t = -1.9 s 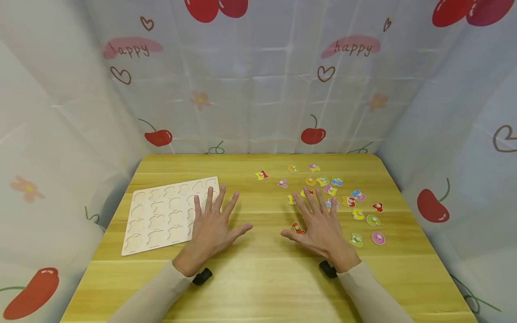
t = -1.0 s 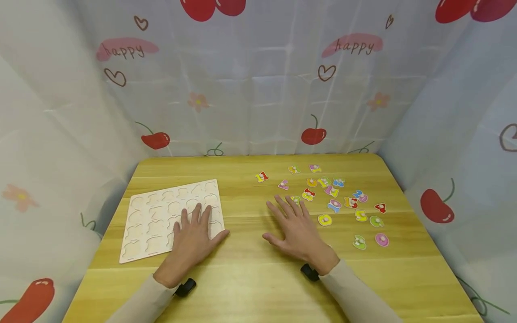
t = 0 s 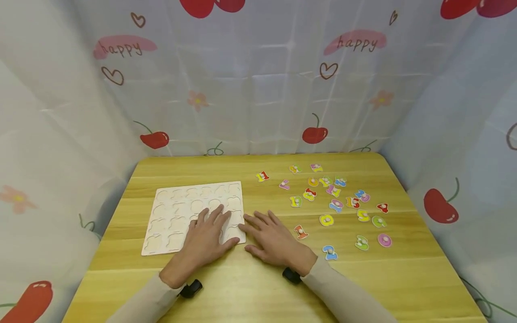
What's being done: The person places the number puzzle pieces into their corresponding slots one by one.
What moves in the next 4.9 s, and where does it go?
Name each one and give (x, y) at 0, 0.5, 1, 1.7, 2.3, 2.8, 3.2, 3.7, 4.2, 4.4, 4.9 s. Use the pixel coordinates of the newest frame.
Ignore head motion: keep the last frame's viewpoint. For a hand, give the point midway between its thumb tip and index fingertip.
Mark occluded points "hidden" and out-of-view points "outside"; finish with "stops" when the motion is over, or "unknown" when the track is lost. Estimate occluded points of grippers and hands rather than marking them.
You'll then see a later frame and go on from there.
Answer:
wooden puzzle board: (195, 215) (205, 216) (218, 215) (236, 213) (243, 213) stops
left hand: (236, 225) (231, 225) (196, 229) (208, 226) (214, 225) stops
right hand: (245, 236) (252, 234) (265, 233) (283, 231) (289, 230) (292, 229) (295, 228) (341, 222) (392, 240) (393, 243) (388, 241)

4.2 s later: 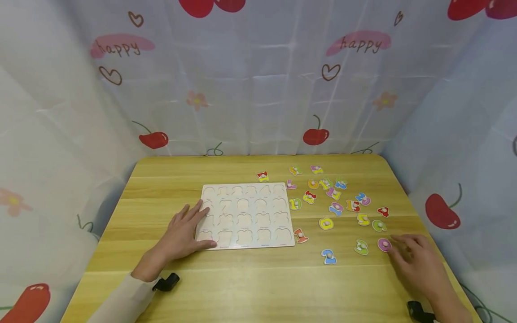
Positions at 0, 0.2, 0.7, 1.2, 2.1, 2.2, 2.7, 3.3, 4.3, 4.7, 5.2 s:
pink number 0 piece: (385, 244) (385, 244) (383, 243) (381, 243) (307, 206) (294, 204) (251, 192) (214, 192) (209, 191) stops
right hand: (392, 245) (393, 248) (388, 246) (386, 244) (309, 207) (296, 205) (252, 194) (215, 192) (216, 191) (238, 191) (282, 202)

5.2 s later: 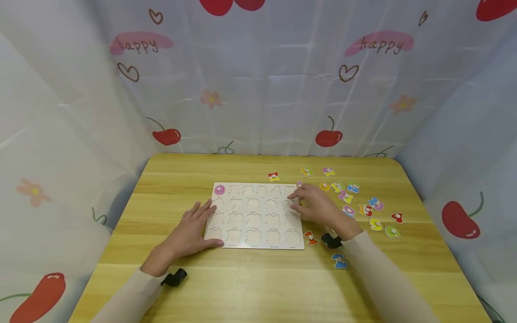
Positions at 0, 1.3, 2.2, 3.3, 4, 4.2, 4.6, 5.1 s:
red number 1 piece: (310, 238) (311, 240) (264, 199) (234, 192) stops
right hand: (293, 204) (312, 240) (265, 200) (234, 192) (237, 191) (242, 190) (267, 194) (307, 210)

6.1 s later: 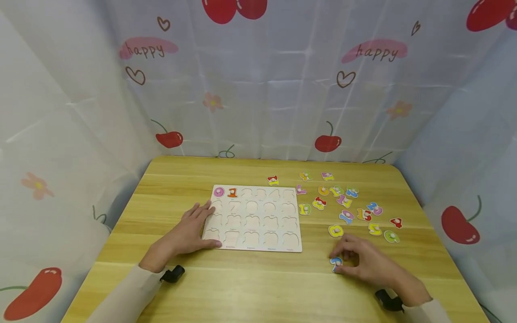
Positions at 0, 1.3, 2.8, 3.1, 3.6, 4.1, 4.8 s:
blue number 2 piece: (336, 264) (313, 236) (246, 192) stops
right hand: (334, 265) (315, 238) (247, 193) (247, 193) (249, 193) (262, 194) (320, 213)

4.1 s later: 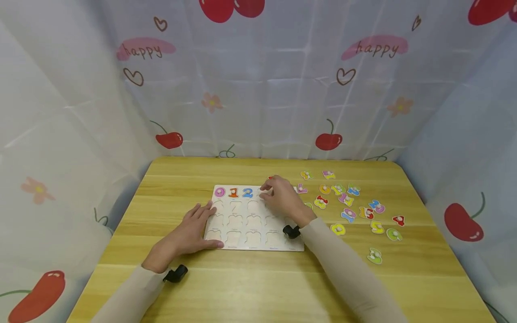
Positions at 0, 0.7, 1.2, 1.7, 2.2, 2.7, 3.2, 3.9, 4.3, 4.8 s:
green number 3 piece: (375, 256) hidden hidden (370, 257) (365, 253) (343, 232) (311, 211) (277, 196) (263, 192) (261, 192)
right hand: (263, 194) (321, 212) (360, 246) (371, 255) (367, 252) (345, 230) (315, 211) (276, 195) (266, 192) (263, 192)

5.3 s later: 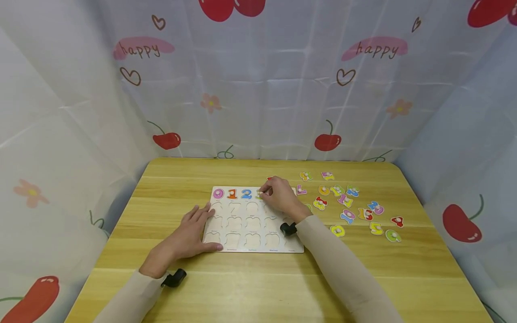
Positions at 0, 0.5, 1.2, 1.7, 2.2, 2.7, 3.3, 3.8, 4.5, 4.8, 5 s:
red number 4 piece: (397, 222) (397, 222) (397, 222) (397, 222) (398, 221) (398, 220) (398, 219) (387, 210) (344, 197) (320, 196) (304, 195)
right hand: (262, 194) (269, 196) (299, 196) (326, 197) (369, 205) (399, 217) (400, 219) (388, 210) (346, 198) (322, 195) (307, 195)

